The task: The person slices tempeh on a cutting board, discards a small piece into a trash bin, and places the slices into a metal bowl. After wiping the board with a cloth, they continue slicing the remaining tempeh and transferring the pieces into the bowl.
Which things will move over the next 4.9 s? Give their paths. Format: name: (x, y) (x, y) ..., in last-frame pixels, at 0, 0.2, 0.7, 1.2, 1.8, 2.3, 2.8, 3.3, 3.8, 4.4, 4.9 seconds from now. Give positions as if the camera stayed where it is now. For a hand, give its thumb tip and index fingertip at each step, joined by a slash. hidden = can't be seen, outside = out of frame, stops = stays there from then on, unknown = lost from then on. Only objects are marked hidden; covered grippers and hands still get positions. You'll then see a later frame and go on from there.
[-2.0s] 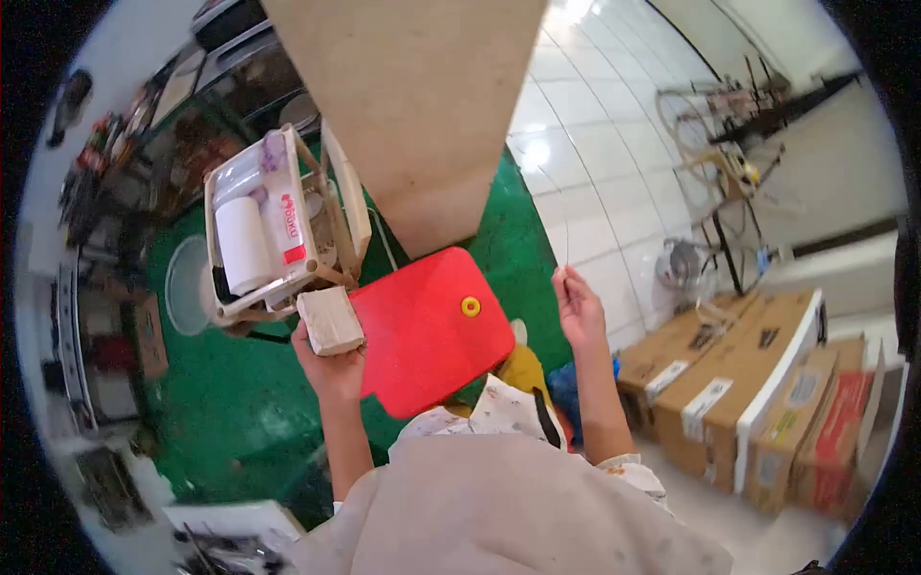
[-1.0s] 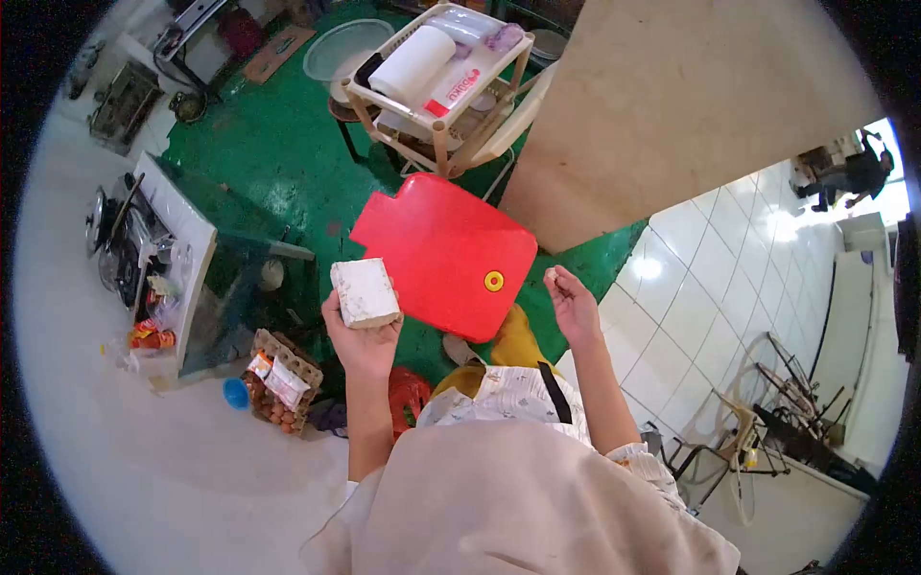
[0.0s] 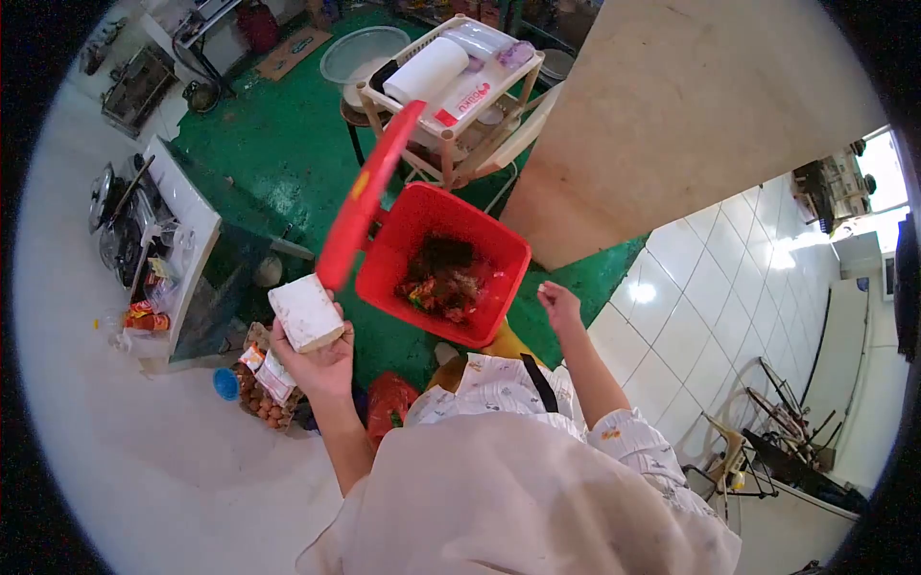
white tempeh block: (307, 313) (269, 335) (257, 350) (307, 308) (237, 265) (165, 232) (170, 147) (210, 49) outside outside outside
small tempeh scrap: (543, 287) (488, 281) hidden hidden hidden hidden hidden hidden hidden hidden hidden
left hand: (276, 315)/(305, 282) (241, 340)/(263, 303) (235, 359)/(256, 324) (278, 313)/(308, 281) (222, 271)/(242, 250) (157, 236)/(173, 221) (162, 154)/(179, 139) (201, 54)/(215, 47) outside outside outside
right hand: (547, 283)/(544, 278) (505, 277)/(500, 271) (559, 325)/(554, 322) (584, 324)/(581, 318) (341, 224)/(336, 221) (256, 203)/(257, 202) (242, 116)/(242, 116) (273, 18)/(273, 18) outside outside outside

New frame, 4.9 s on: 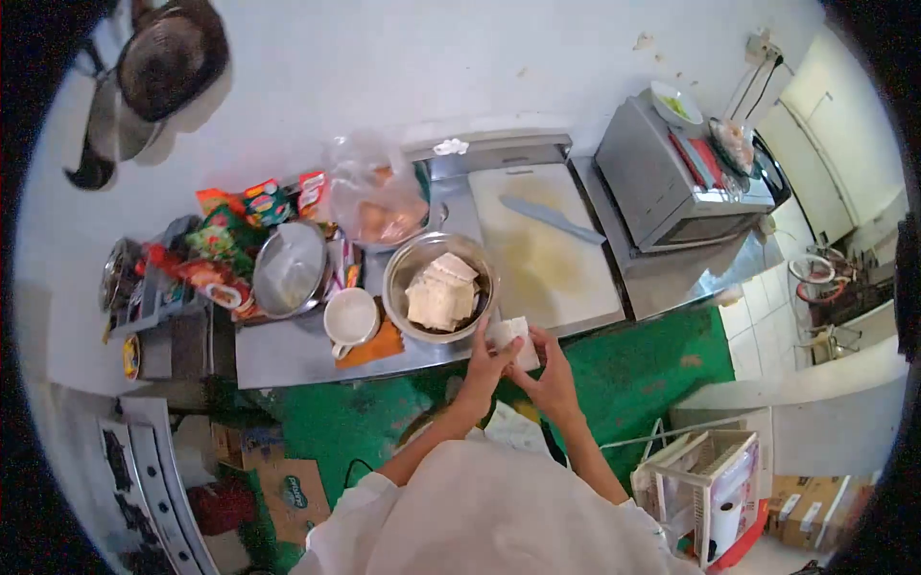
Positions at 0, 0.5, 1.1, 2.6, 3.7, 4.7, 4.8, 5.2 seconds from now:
white tempeh block: (515, 342) (541, 259) (550, 263) (540, 268) stops
white cup: (351, 318) (351, 318) (351, 318) (353, 322) (338, 319) (518, 166) (518, 168) (518, 177)
orange cloth: (376, 344) (376, 344) (376, 344) (376, 344) (315, 342) (474, 183) (472, 194) (472, 195)
left hand: (517, 337)/(490, 316) (555, 266)/(526, 238) (547, 270)/(540, 239) (354, 358)/(367, 357) (313, 344)/(312, 326) (459, 173)/(462, 166) (451, 184)/(450, 180) (453, 193)/(441, 193)
right hand: (508, 366)/(533, 325) (571, 234)/(572, 226) (542, 225)/(539, 220) (352, 309)/(345, 283) (338, 337)/(306, 288) (520, 175)/(502, 131) (520, 177)/(500, 133) (523, 185)/(503, 143)

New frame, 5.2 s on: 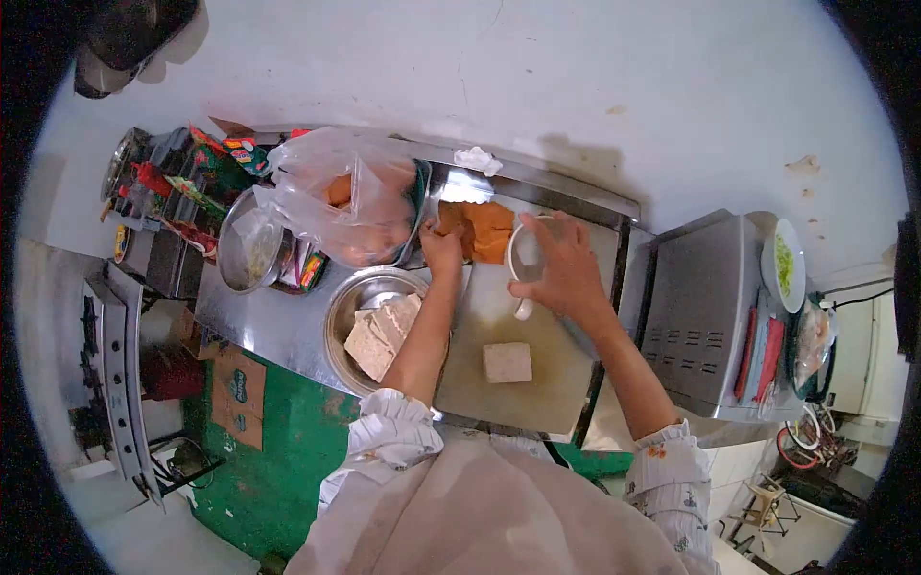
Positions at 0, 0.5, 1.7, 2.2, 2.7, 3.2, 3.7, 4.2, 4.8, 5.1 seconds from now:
white tempeh block: (507, 362) (507, 362) (507, 362) (507, 362) (519, 367) (520, 360) (531, 347) (520, 353) stops
white cup: (534, 254) (531, 256) (458, 217) (448, 213) (455, 217) stops
gray-blue kitchen knife: (580, 336) (580, 336) (580, 336) (580, 336) (580, 336) (580, 336) (580, 336) (565, 306) (549, 391) (530, 378)
left hand: (455, 223)/(442, 213) (459, 227)/(454, 201) (426, 216)/(433, 214) (440, 241)/(433, 230) (527, 384)/(533, 335) (521, 376)/(539, 330) (544, 367)/(532, 316) (535, 373)/(524, 327) (536, 351)/(520, 330) (527, 353)/(515, 333)
right hand: (522, 286)/(528, 212) (517, 286)/(523, 215) (443, 232)/(462, 177) (434, 230)/(458, 186) (577, 321)/(587, 306) (586, 289)/(590, 286) (629, 405)/(632, 399) (576, 341)/(587, 325) (545, 432)/(565, 401) (542, 446)/(545, 408)

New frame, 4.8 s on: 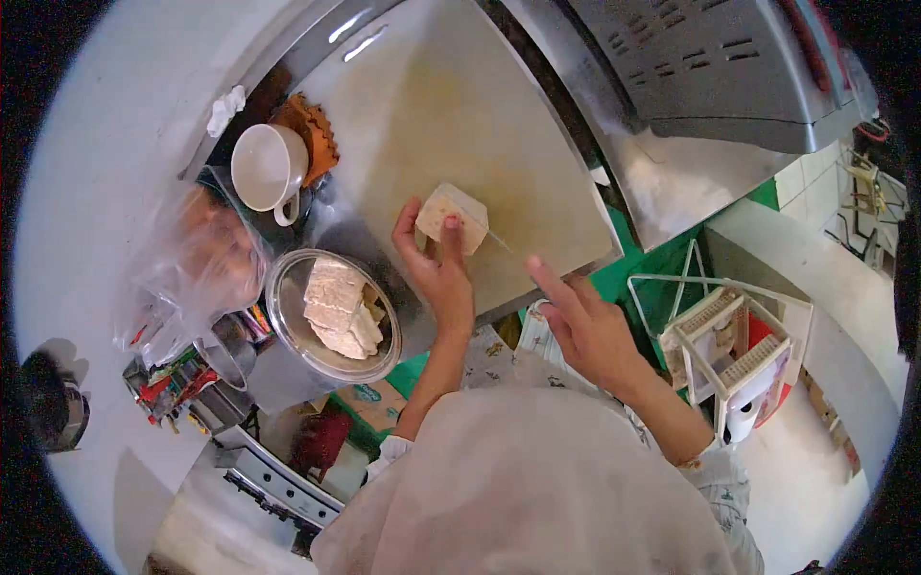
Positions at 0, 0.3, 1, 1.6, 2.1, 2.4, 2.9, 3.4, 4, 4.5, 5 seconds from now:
gray-blue kitchen knife: (511, 250) (481, 243) (485, 241) (486, 243) (486, 245) (486, 248) (484, 243) (480, 238) (476, 235) (496, 237) (485, 216)
left hand: (451, 212)/(417, 200) (447, 220)/(420, 206) (445, 218)/(421, 206) (435, 209)/(423, 203) stops
right hand: (548, 307)/(538, 254) (566, 319)/(525, 276) (569, 318)/(526, 273) (571, 323)/(529, 276) (569, 325)/(528, 278) (571, 327)/(528, 281) (568, 322)/(525, 274) (558, 309)/(521, 263) (548, 297)/(515, 252) (542, 286)/(510, 244) (533, 265)/(517, 226)

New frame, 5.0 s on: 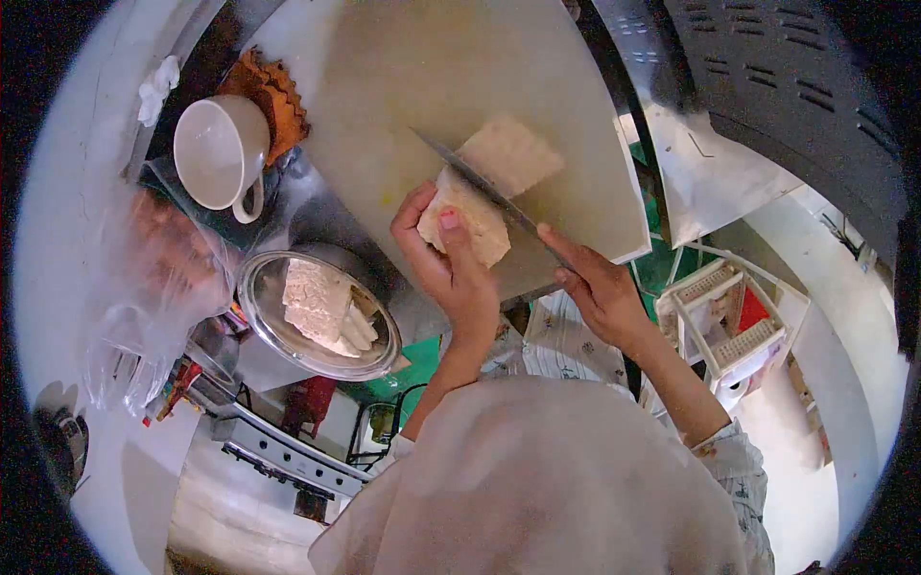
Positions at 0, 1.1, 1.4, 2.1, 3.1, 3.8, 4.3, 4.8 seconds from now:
gray-blue kitchen knife: (504, 206) (492, 257) (490, 256) (473, 236) (482, 239) (481, 228) (485, 197) (482, 263)
left hand: (442, 209)/(427, 189) (435, 220)/(428, 197) (436, 226)/(429, 198) (435, 218)/(427, 196) (436, 217)/(424, 199) (439, 216)/(427, 199) (432, 222)/(423, 198) (442, 229)/(429, 204)
right hand: (560, 270)/(546, 225) (558, 363)/(543, 309) (565, 359)/(539, 310) (556, 339)/(520, 284) (533, 347)/(523, 286) (548, 299)/(523, 256) (546, 274)/(531, 229) (549, 367)/(531, 319)

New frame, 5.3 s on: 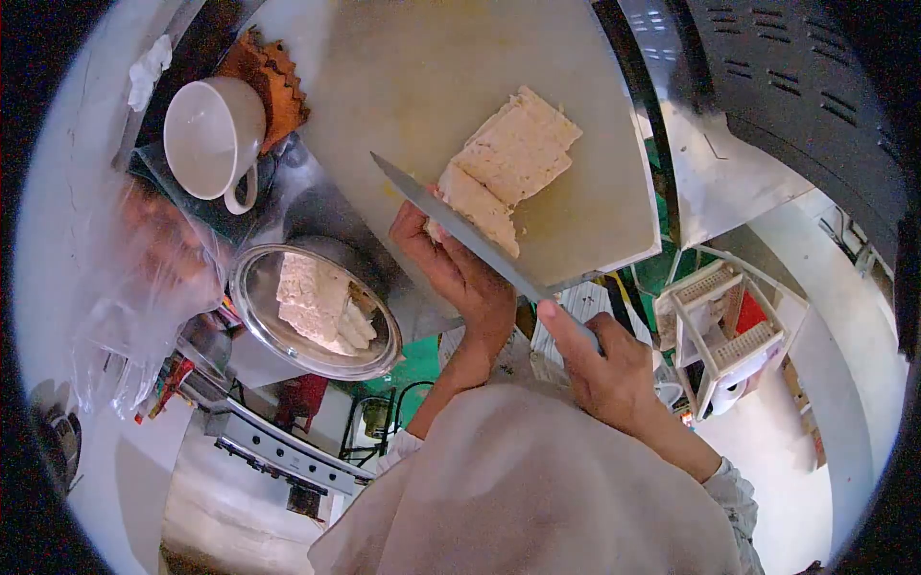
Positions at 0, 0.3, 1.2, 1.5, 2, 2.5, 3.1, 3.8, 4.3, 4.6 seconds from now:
gray-blue kitchen knife: (486, 250) (482, 245) (488, 240) (485, 233) (486, 221) (500, 195) (491, 276) (493, 268) stops
left hand: (439, 223)/(433, 196) (443, 223)/(435, 197) (439, 215)/(432, 200) (446, 217)/(433, 198) (445, 217)/(434, 197) (435, 227)/(425, 198) (435, 246)/(429, 213) (429, 237)/(429, 208) (427, 230)/(429, 205) (439, 233)/(431, 206)
right hand: (560, 356)/(539, 303) (555, 352)/(534, 300) (538, 352)/(535, 290) (540, 337)/(530, 278) (551, 294)/(530, 254) (559, 284)/(555, 236) (558, 373)/(543, 332) (561, 372)/(539, 327) (551, 372)/(542, 326) (549, 374)/(542, 323)

